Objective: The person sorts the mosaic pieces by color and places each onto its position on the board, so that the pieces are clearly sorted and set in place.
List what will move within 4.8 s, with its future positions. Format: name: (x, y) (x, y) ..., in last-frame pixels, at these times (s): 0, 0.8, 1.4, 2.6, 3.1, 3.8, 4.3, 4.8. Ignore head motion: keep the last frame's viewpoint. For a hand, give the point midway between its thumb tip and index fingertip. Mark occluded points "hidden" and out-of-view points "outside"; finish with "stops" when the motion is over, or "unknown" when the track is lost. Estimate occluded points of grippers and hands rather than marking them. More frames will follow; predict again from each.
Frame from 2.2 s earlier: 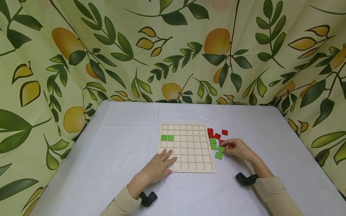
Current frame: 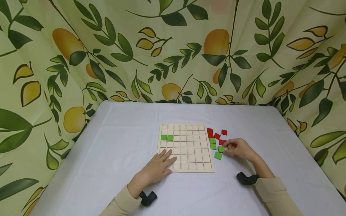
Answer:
green square mosaic tile: (221, 149) (219, 146) (215, 144) (208, 141) (204, 141) (200, 139) (196, 139) (192, 139)
right hand: (226, 152) (223, 149) (219, 147) (212, 144) (209, 144) (205, 142) (201, 141) (197, 141)

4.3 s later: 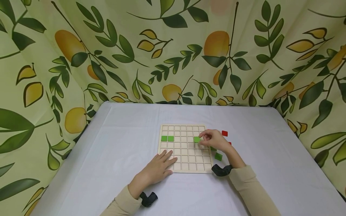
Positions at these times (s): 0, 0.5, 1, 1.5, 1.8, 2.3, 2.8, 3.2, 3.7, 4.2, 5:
green square mosaic tile: (197, 140) (193, 140) (190, 139) (186, 138) (183, 139) (181, 138) (178, 138) stops
right hand: (201, 142) (197, 142) (194, 141) (190, 141) (187, 141) (184, 140) stops

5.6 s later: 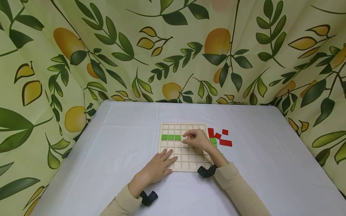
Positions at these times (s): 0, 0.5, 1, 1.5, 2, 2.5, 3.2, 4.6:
right hand: (184, 141) (189, 143) (196, 145) (204, 150) (210, 150) (216, 152) (221, 157) (223, 159)

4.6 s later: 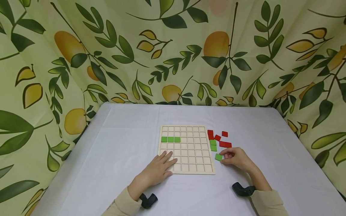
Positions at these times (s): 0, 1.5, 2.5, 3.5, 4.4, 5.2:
green square mosaic tile: (218, 157) (218, 153) (212, 148) (207, 144) (201, 141) (196, 139)
right hand: (222, 160) (222, 155) (216, 151) (211, 147) (206, 144) (200, 141)

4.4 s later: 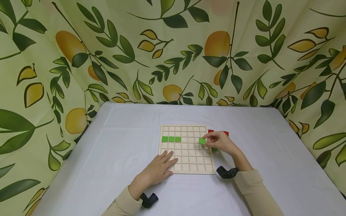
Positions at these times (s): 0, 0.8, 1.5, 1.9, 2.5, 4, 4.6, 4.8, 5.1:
green square mosaic tile: (202, 141) (197, 139) (188, 138) (187, 138) stops
right hand: (207, 144) (201, 140) (192, 139) (189, 139) (187, 140) (187, 141) (188, 140) (190, 140) (193, 140)

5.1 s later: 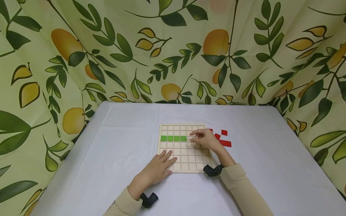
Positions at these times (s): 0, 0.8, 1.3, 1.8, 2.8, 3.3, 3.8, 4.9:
right hand: (192, 139) (202, 141) (208, 144) (212, 145) (217, 148) stops

